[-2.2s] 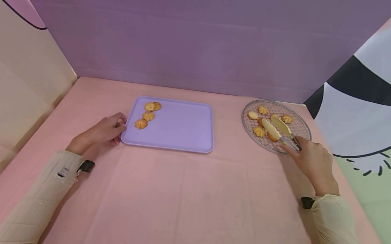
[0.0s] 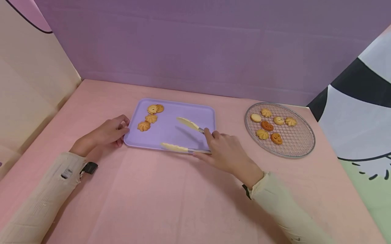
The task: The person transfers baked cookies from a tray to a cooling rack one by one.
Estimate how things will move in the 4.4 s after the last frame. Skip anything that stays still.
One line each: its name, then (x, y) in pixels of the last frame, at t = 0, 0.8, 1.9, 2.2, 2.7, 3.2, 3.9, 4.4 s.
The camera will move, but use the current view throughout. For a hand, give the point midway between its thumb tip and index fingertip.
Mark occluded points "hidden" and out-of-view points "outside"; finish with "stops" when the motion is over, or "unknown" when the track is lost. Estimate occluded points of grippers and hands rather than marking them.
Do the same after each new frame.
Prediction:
metal tongs with cream tips: (192, 139) (173, 137) (163, 129) (163, 135) (168, 136) (184, 134) (209, 135) (222, 138)
golden swirl cookie: (144, 126) (144, 126) (144, 126) (144, 132) (147, 132) (162, 127) (186, 125) (198, 127)
right hand: (208, 144) (189, 141) (177, 133) (177, 138) (183, 139) (200, 138) (223, 139) (236, 144)

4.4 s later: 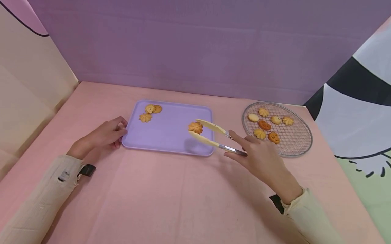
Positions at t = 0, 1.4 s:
metal tongs with cream tips: (220, 138) (271, 136)
golden swirl cookie: (195, 127) (247, 121)
right hand: (234, 144) (279, 145)

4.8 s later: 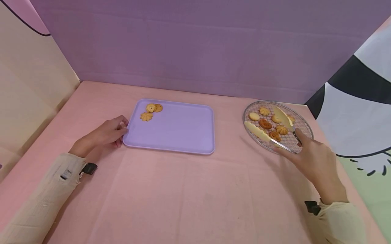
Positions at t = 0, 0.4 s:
metal tongs with cream tips: (281, 134) (262, 132)
right hand: (289, 140) (271, 137)

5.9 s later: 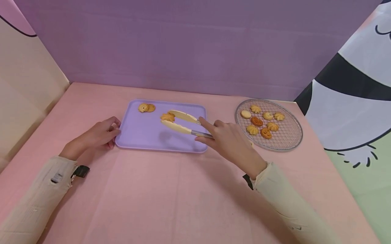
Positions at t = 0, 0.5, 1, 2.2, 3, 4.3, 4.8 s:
metal tongs with cream tips: (192, 127) (213, 132) (236, 137) (290, 144) (301, 155) (307, 144) (283, 137)
golden swirl cookie: (167, 118) (188, 120) (212, 124) (268, 131) (279, 141) stops
right hand: (206, 130) (226, 135) (248, 143) (297, 151) (309, 160) (313, 150) (291, 145)

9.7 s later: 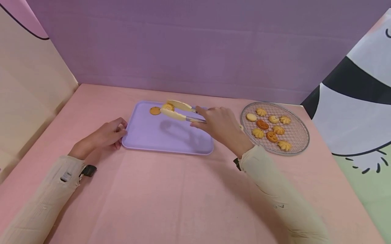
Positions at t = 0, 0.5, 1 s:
metal tongs with cream tips: (187, 113) (204, 120) hidden
round pale cookie with dark specks: (167, 108) (183, 112) hidden
right hand: (202, 118) (217, 125) unknown

